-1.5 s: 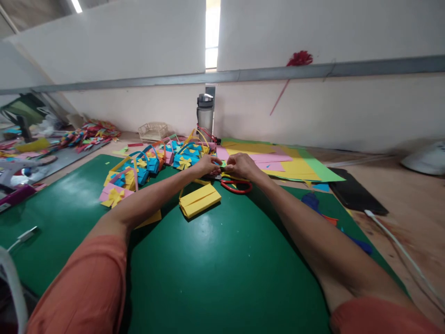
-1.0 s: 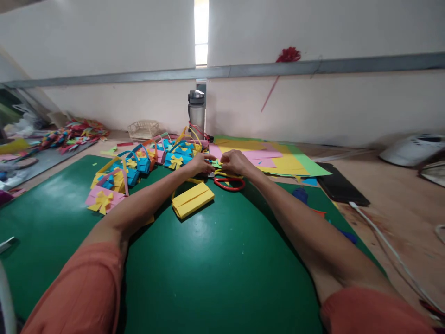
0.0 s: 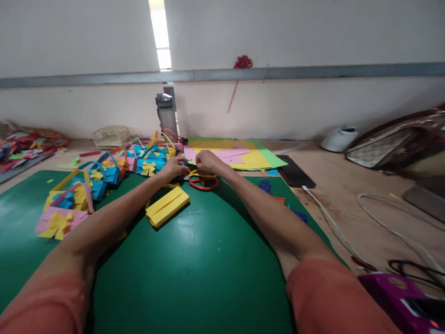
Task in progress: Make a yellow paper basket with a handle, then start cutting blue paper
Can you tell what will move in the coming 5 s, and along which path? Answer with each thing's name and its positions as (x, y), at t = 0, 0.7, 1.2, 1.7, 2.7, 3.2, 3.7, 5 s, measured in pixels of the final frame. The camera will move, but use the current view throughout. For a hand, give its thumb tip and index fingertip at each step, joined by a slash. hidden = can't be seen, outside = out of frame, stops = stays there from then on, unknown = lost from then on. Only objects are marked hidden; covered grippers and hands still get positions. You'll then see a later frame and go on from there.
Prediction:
pink paper sheets: (224, 155) (224, 155) (224, 155) (224, 155) (200, 155) (202, 154) (207, 139) (235, 152)

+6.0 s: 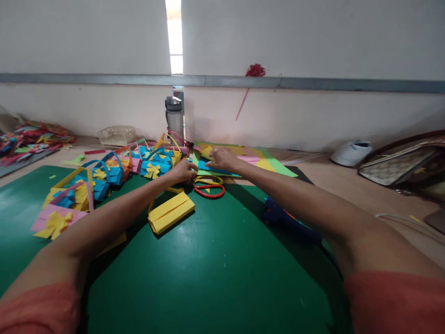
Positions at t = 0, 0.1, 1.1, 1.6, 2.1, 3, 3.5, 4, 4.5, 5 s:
blue paper sheet: hidden hidden (213, 167) (213, 167) (205, 166) (213, 167) (216, 157) (220, 139) hidden hidden
left hand: (195, 173)/(197, 174) (195, 169)/(197, 169) (202, 169)/(204, 165) (200, 168)/(204, 170) (198, 174)/(199, 177) (203, 159)/(205, 161) (189, 128)/(196, 126) (191, 51)/(192, 57) outside outside/(230, 331)

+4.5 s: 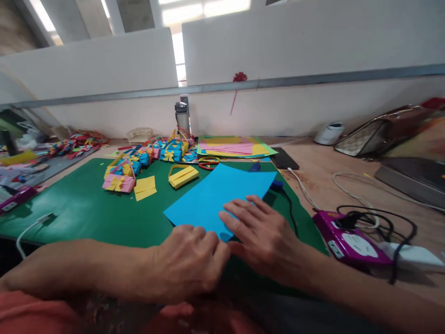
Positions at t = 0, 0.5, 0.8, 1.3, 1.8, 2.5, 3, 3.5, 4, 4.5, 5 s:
blue paper sheet: (219, 198) (199, 242) (202, 241) (213, 214) (219, 213) (217, 215) (223, 224) stops
left hand: (217, 256)/(214, 257) (218, 213)/(219, 215) (216, 228)/(221, 227) (195, 179)/(207, 193) (215, 233)/(218, 211) (223, 249)/(222, 219) (223, 263)/(229, 231) (226, 247)/(224, 221) (222, 232)/(219, 219) stops
right hand: (227, 238)/(218, 215) (240, 258)/(229, 272) (248, 247)/(267, 260) (240, 210)/(245, 215) (239, 205)/(243, 210) (237, 198)/(241, 196) (241, 206)/(243, 207) (234, 202)/(235, 208) stops

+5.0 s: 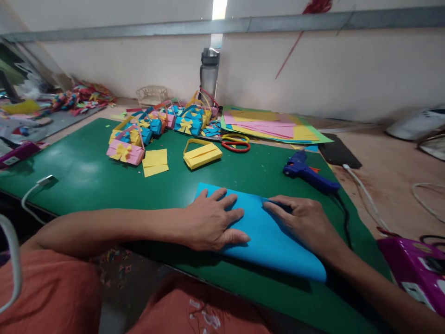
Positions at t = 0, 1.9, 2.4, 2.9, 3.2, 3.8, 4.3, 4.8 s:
left hand: (249, 241)/(242, 216) (230, 225)/(238, 212) (230, 223)/(237, 211) (229, 222)/(236, 210) (226, 224)/(235, 214) (226, 227)/(237, 218) stops
right hand: (265, 200)/(261, 205) (272, 208)/(281, 219) (272, 207)/(280, 218) (270, 204)/(279, 215) (276, 206)/(280, 211) (292, 214)/(289, 222) (294, 216)/(286, 224) (294, 216)/(286, 224)

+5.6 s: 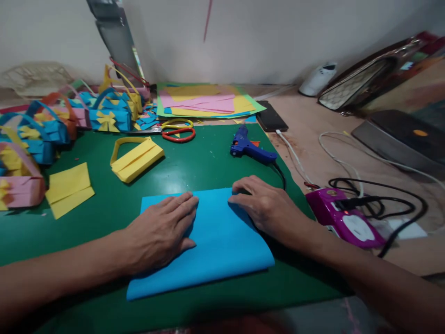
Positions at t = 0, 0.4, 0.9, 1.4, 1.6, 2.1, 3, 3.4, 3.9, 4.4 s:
blue paper sheet: (203, 239) (196, 235) (196, 230) (198, 231) (198, 234) (196, 232) (201, 237) (200, 202) stops
left hand: (195, 241)/(198, 211) (193, 240)/(201, 213) (206, 257)/(201, 205) (227, 276)/(211, 202) (198, 293)/(196, 214) (166, 264)/(173, 218) unknown
right hand: (239, 199)/(230, 203) (217, 221)/(211, 220) (205, 237)/(205, 202) (209, 233)/(208, 201) (209, 234)/(209, 202) (170, 260)/(175, 217) (247, 282)/(228, 261) (240, 233)/(228, 224) (249, 245)/(230, 230) (282, 240)/(258, 227)

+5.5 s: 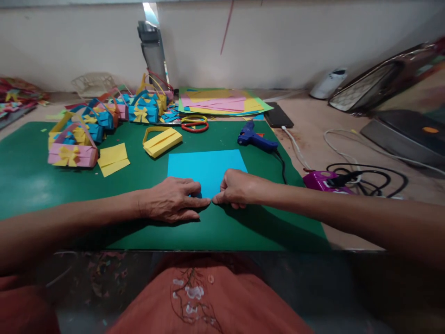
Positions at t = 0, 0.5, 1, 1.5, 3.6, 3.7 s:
blue hot glue gun: (254, 138) (254, 138) (254, 138) (254, 138) (257, 126) (248, 133)
left hand: (199, 220)/(208, 203) (195, 214)/(205, 204) (168, 211)/(179, 204) (159, 212)/(169, 206) (222, 193)/(233, 182) (222, 192)/(233, 181)
right hand: (215, 201)/(228, 203) (220, 201)/(235, 204) (249, 198)/(268, 203) (265, 194)/(280, 202) (265, 130)/(269, 131) (256, 138)/(260, 137)

